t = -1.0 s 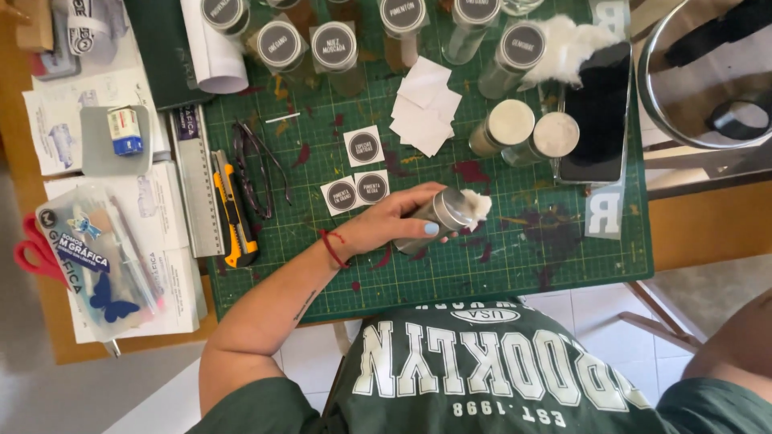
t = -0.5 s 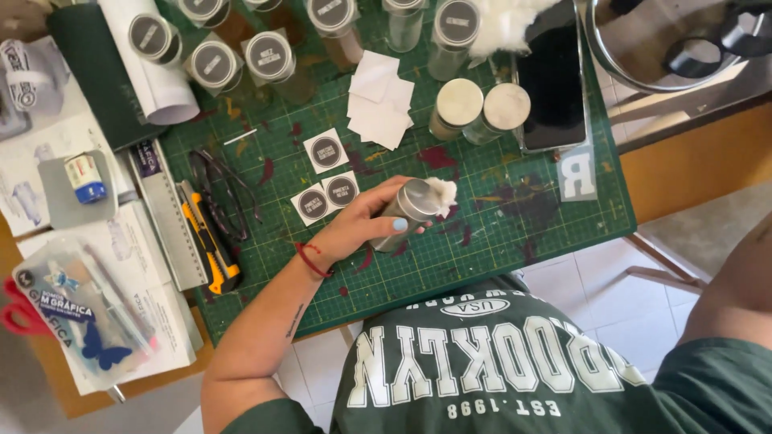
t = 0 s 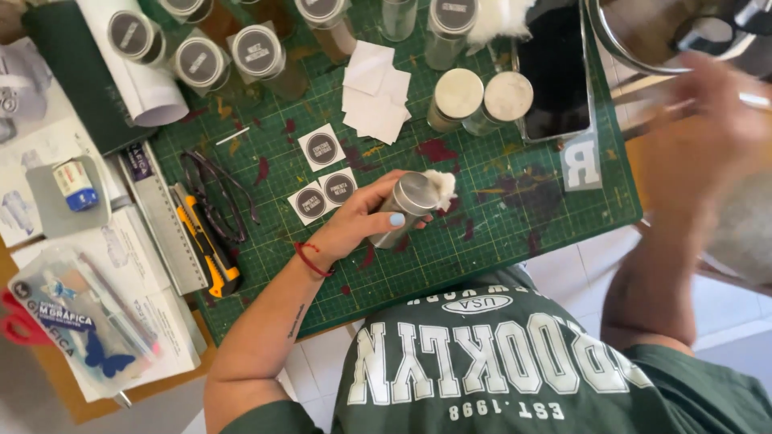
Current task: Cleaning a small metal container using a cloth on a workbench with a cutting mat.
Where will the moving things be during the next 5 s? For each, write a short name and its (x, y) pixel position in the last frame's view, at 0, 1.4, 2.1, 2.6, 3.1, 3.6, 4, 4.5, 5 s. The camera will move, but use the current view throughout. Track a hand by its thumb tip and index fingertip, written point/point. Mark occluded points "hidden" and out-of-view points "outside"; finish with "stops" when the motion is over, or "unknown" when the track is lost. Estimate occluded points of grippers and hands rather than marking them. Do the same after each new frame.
small jar with silver metal lid: (403, 207) (407, 203) (403, 200) (400, 197) (403, 195) (404, 198) (405, 200) (375, 185) (360, 173)
small white cotton wad: (442, 188) (442, 183) (438, 182) (436, 179) (438, 177) (438, 177) (438, 179) (412, 159) (388, 138)
black smartphone: (554, 68) (554, 68) (554, 68) (554, 68) (554, 68) (554, 68) (554, 68) (558, 111) (579, 122)
left hand: (403, 220)/(428, 190) (403, 213)/(429, 188) (397, 212)/(424, 185) (391, 205)/(420, 181) (394, 203)/(424, 179) (398, 208)/(423, 179) (397, 211)/(423, 183) (371, 198)/(399, 167) (350, 181)/(373, 150)
right hand: (681, 103)/(691, 56) (584, 110)/(619, 75) (612, 145)/(605, 122) (612, 139)/(607, 106) (592, 127)/(613, 78) (565, 130)/(572, 82) (596, 143)/(601, 90) (528, 137)/(612, 69) (564, 157)/(645, 91)

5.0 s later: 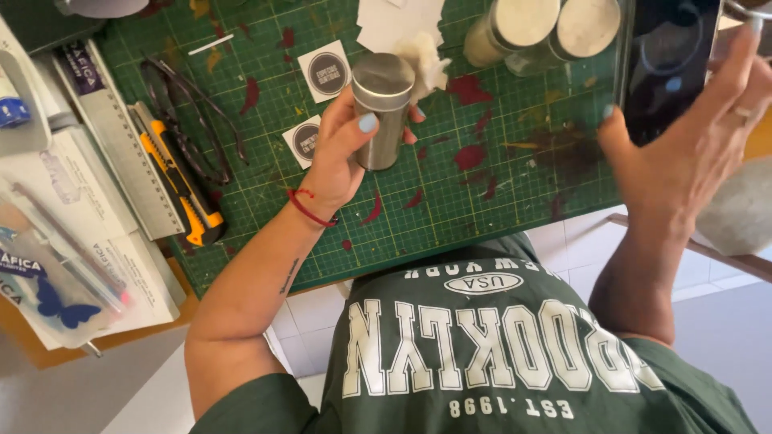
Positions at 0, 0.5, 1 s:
black smartphone: (666, 66) (546, 164) (589, 107)
left hand: (371, 117)/(398, 79) (394, 127)/(408, 80) (394, 127)/(408, 83)
right hand: (615, 111)/(763, 32) (534, 218)/(582, 172) (546, 155)/(628, 97)

